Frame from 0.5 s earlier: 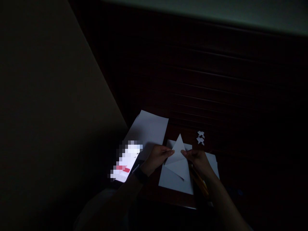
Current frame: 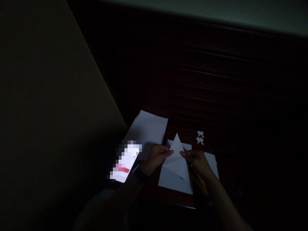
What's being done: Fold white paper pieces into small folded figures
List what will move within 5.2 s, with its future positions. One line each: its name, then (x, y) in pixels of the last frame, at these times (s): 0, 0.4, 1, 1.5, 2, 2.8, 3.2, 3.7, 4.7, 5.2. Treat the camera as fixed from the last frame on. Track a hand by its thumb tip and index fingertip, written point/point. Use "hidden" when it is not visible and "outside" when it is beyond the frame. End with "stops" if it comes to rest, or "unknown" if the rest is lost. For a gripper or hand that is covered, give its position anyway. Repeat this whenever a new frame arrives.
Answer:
creased white paper square: (175, 157) (175, 156) (173, 155) (169, 160) (165, 160) (170, 149) (169, 150) (172, 145) (168, 141) (167, 140)
left hand: (175, 151)/(173, 156) (174, 149)/(172, 154) (172, 147)/(170, 153) (173, 148)/(173, 151) (169, 145)/(168, 150) (172, 148)/(171, 148) (172, 148)/(171, 147) (165, 140)/(169, 139) (174, 148)/(176, 143) (174, 147)/(176, 144)
right hand: (183, 153)/(183, 159) (183, 153)/(184, 160) (181, 154)/(182, 161) (179, 159)/(182, 166) (177, 162)/(180, 169) (180, 155)/(180, 161) (179, 157)/(180, 164) (181, 154)/(181, 161) (177, 154)/(176, 162) (176, 156)/(175, 163)

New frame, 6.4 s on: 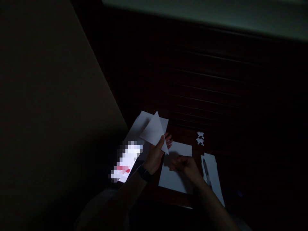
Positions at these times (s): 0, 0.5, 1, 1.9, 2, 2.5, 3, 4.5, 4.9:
creased white paper square: (155, 132) (165, 140) (172, 146) (172, 164) (172, 164) (168, 158) (165, 151) (184, 170) (187, 166)
left hand: (163, 137)/(167, 133) (171, 145)/(173, 141) (172, 145)/(173, 142) (177, 155)/(176, 153) (176, 155)/(176, 153) (170, 148)/(170, 147) (163, 141)/(163, 140) (173, 164)/(175, 166) (166, 155)/(167, 157)
right hand: (173, 160)/(172, 165) (173, 160)/(172, 165) (179, 153)/(177, 157) (180, 159)/(179, 161) (181, 159)/(179, 161) (183, 160)/(181, 164) (195, 157)/(192, 161) (195, 160)/(191, 162) (202, 159)/(198, 158)

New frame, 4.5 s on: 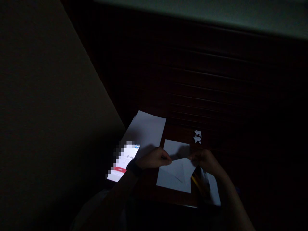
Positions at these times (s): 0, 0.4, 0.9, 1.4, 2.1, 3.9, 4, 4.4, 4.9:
creased white paper square: (182, 169) (185, 164) (180, 167) (175, 147) (174, 145) (176, 149) (175, 149) (171, 148) (171, 149)
left hand: (171, 163)/(173, 165) (163, 154)/(165, 156) (177, 161)/(176, 163) (167, 143)/(169, 144) (165, 143)/(168, 140) (171, 144)/(174, 146) (169, 142)/(172, 144) (164, 144)/(167, 140) (161, 141)/(167, 136)
right hand: (193, 158)/(189, 160) (199, 157)/(196, 157) (188, 158)/(184, 160) (195, 145)/(190, 144) (188, 147)/(183, 145) (181, 152)/(181, 145) (181, 154)/(182, 144) (187, 154)/(186, 147) (188, 157)/(188, 153)

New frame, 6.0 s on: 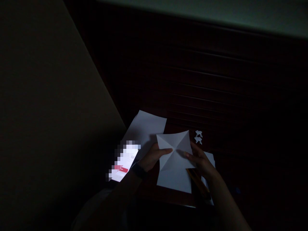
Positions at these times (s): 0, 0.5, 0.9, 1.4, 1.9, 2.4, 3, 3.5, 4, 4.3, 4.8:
creased white paper square: (174, 150) (169, 156) (174, 158) (175, 160) (180, 154) (181, 143) (179, 181) (178, 189) (178, 166) (177, 158) (176, 160)
left hand: (171, 150)/(173, 143) (170, 148)/(172, 143) (173, 155)/(177, 147) (173, 154)/(176, 148) (174, 153)/(177, 149) (171, 148)/(172, 145) (170, 187)/(174, 177) (167, 190)/(173, 178) (168, 161)/(174, 155) (169, 159)/(174, 150) (168, 156)/(173, 151)
right hand: (188, 154)/(185, 140) (185, 168)/(178, 149) (181, 153)/(181, 147) (181, 155)/(181, 156) (187, 148)/(186, 151) (190, 148)/(187, 144) (193, 189)/(189, 178) (190, 195)/(185, 178) (189, 162)/(184, 154) (185, 160)/(181, 152) (185, 158)/(181, 152)

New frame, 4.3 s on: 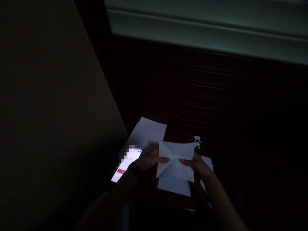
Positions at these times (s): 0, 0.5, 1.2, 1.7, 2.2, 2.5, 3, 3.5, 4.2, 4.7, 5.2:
creased white paper square: (176, 160) (175, 162) (166, 152) (173, 166) (172, 170) (172, 171) stops
left hand: (169, 161)/(173, 153) (167, 158)/(172, 154) (159, 143)/(158, 143) (171, 151)/(170, 148) (172, 154)/(172, 150) (172, 153)/(173, 151) (172, 153)/(172, 150) (172, 153)/(172, 150) (172, 153)/(173, 151) stops
right hand: (183, 161)/(179, 155) (183, 160)/(180, 155) (178, 168)/(173, 150) (174, 157)/(175, 150) (178, 153)/(177, 149) (178, 153)/(177, 151) stops

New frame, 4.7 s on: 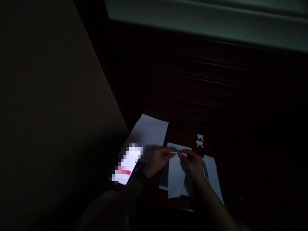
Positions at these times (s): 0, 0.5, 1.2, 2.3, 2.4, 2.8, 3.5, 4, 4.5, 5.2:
right hand: (181, 153)/(180, 152) (181, 154)/(180, 153) (179, 157)/(178, 153) (180, 157)/(178, 152) (180, 157)/(178, 152) (180, 157)/(179, 153) (180, 157)/(179, 154) (180, 157)/(179, 154) (183, 154)/(182, 156) (183, 153)/(184, 161)

